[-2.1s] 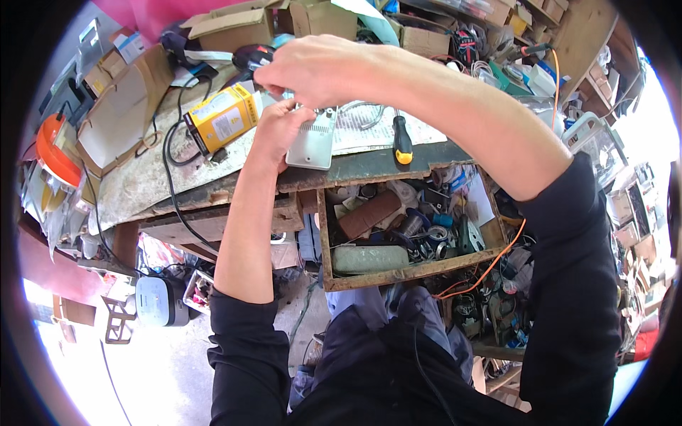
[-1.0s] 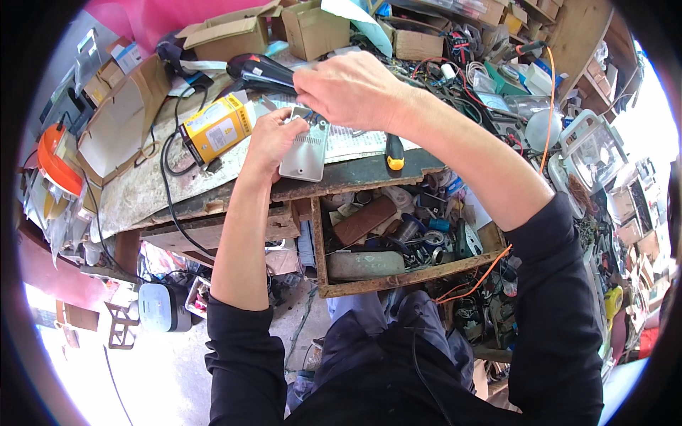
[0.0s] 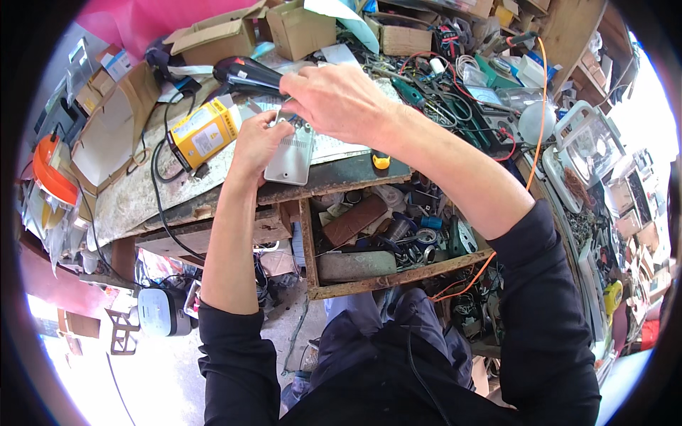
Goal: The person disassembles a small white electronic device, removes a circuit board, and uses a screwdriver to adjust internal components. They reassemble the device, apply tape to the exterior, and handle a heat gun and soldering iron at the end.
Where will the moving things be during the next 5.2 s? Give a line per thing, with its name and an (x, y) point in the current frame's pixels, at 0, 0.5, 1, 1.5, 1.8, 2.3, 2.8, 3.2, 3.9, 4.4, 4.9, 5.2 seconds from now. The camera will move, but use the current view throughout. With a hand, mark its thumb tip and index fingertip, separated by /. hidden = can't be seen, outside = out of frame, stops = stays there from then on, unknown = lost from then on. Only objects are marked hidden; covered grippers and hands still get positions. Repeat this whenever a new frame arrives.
device half with green circuit board: hidden (299, 105) (335, 85) (352, 114) stops
left hand: (290, 128)/(293, 120) (292, 128)/(296, 121) (294, 119)/(295, 107) (289, 126)/(296, 109) (288, 128)/(298, 112) (292, 128)/(302, 110) (290, 129)/(301, 110) (292, 132)/(301, 111) (292, 128)/(302, 106) (295, 129)/(303, 107) (289, 131)/(299, 109) (289, 130)/(296, 109)
right hand: (300, 105)/(300, 99) (311, 116)/(320, 106) (319, 126)/(330, 123) (327, 146)/(327, 136) (325, 146)/(327, 139) (323, 132)/(324, 127) (323, 128)/(326, 127) (328, 156)/(326, 150) (318, 138)/(316, 138) (322, 136)/(318, 137) (313, 138)/(311, 137) (325, 158)/(322, 147)

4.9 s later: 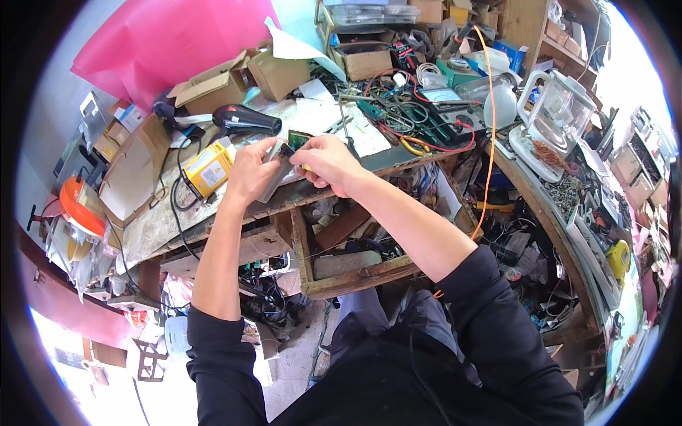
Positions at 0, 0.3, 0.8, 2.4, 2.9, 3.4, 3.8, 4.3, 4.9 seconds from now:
white plastic device back cover: (277, 176) (278, 172) (275, 174) (297, 151) (297, 153) (298, 155) stops
left hand: (277, 158)/(283, 139) (277, 157)/(280, 139) (277, 157)/(281, 139) (317, 166)/(263, 125) (316, 166)/(264, 126) (316, 168)/(270, 130) (311, 171)/(272, 134) (313, 175)/(292, 142) (313, 179)/(293, 149)
right hand: (294, 160)/(294, 160) (306, 174)/(302, 166) (298, 169)/(303, 167) (324, 153)/(318, 145) (325, 155)/(321, 147) (325, 155)/(321, 148) (325, 157)/(322, 149) stops

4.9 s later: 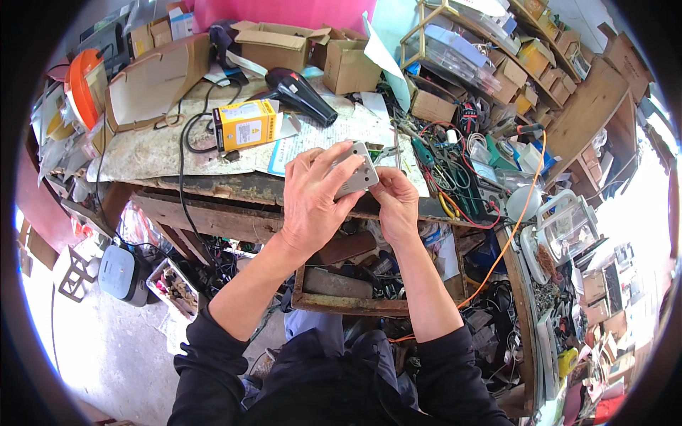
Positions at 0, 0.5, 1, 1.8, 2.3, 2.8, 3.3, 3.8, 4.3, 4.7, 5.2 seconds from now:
white plastic device back cover: (356, 170) (352, 166) (306, 159) (297, 159) (293, 160) (298, 160) (301, 160) (298, 161) (295, 166) (290, 168) (289, 170)
device half with green circuit board: hidden hidden (339, 157) (336, 184) (333, 172) (344, 151) (351, 151) (350, 149) (350, 148) (345, 143) (340, 138)
left hand: (353, 195)/(358, 159) (360, 187)/(342, 144) (317, 134)/(318, 115) (300, 132)/(315, 125) (304, 135)/(309, 126) (314, 133)/(315, 136) (320, 133)/(319, 143) (318, 134)/(318, 143) (311, 138)/(325, 140) stops
right hand: (369, 182)/(369, 172) (363, 178)/(360, 173) (340, 155)/(336, 143) (331, 151)/(334, 143) (338, 161)/(344, 149) (355, 150)/(352, 142) (337, 168)/(341, 165) (338, 168)/(341, 164) (336, 175)/(335, 166) (333, 173)/(337, 169) (330, 164)/(333, 153)

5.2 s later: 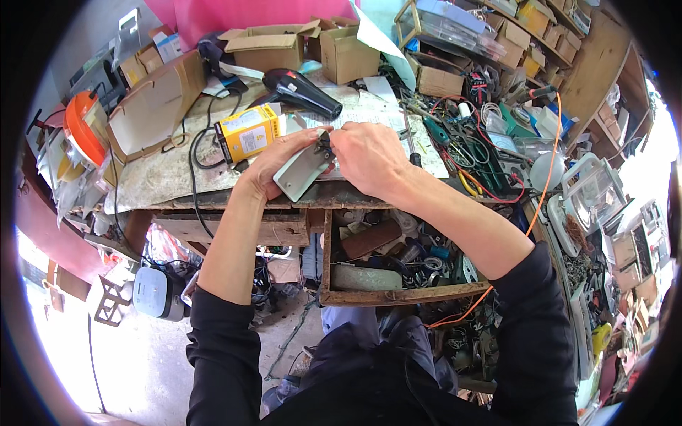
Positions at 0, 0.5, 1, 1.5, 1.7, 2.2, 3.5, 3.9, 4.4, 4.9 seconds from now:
white plastic device back cover: (302, 170) (305, 161) (313, 167) (307, 161) (306, 157) (304, 161) (303, 170) (304, 173) stops
device half with green circuit board: (345, 131) (340, 126) (347, 137) (351, 140) (350, 144) (348, 132) (348, 130) (351, 135) (349, 134) (346, 132)
small yellow screwdriver: hidden hidden (357, 150) (367, 135) (366, 127) hidden hidden hidden hidden hidden
right hand: (342, 158)/(343, 147) (350, 152)/(351, 146) (353, 156)/(370, 145) (353, 145)/(370, 127) (349, 140)/(366, 117) (351, 155)/(350, 151) (347, 165)/(348, 156) (349, 170)/(351, 162) (342, 158)/(345, 157) (344, 164)/(341, 163)

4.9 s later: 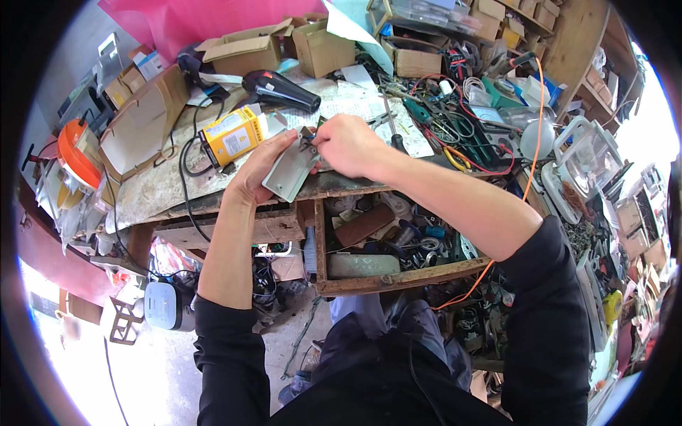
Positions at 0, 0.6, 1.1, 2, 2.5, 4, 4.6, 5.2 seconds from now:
white plastic device back cover: (291, 168) (291, 167) (291, 168) (290, 169) (287, 170) (292, 161) (333, 135) (343, 159)
device half with green circuit board: (322, 124) (320, 125) (323, 128) (324, 125) (323, 123) (341, 147) (364, 140) (365, 168)
small yellow screwdriver: hidden hidden (331, 150) hidden hidden (360, 136) (372, 159) (381, 160)
left hand: (294, 130)/(311, 139) (294, 131)/(310, 139) (294, 130)/(311, 138) (291, 130)/(306, 137) (289, 130)/(305, 136) (290, 126)/(308, 118) (363, 142)/(314, 109) (343, 150)/(321, 117)
right hand: (323, 154)/(321, 154) (324, 150)/(319, 145) (319, 146)/(320, 148) (325, 157)/(328, 151) (323, 155)/(328, 154) (332, 142)/(350, 141) (346, 163)/(354, 137) (365, 150)/(375, 147)

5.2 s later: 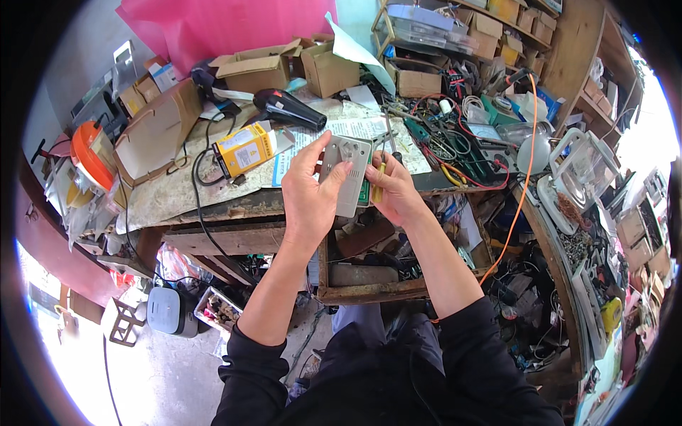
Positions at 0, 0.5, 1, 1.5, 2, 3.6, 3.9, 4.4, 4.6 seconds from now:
white plastic device back cover: (345, 175) (346, 187) (339, 201) (335, 204) (330, 206) (338, 203) (338, 203) (340, 200) (337, 194)
device half with green circuit board: (365, 183) (369, 194) (356, 173) (352, 175) (348, 175) (351, 176) (347, 172) (356, 191) (357, 190)
left hand: (346, 166)/(326, 135) (344, 166)/(328, 149) (324, 173)/(320, 162) (325, 179)/(321, 166) (324, 185)/(319, 168) (318, 183)/(318, 167) (321, 182)/(319, 167) (325, 178)/(318, 165) (320, 171)/(312, 160)
right hand: (366, 166)/(375, 164) (359, 178)/(371, 168) (347, 189)/(368, 174) (342, 191)/(365, 177) (340, 197)/(361, 179) (345, 177)/(359, 171) (346, 179)/(360, 171) (347, 177)/(361, 168) (348, 172)/(366, 163)

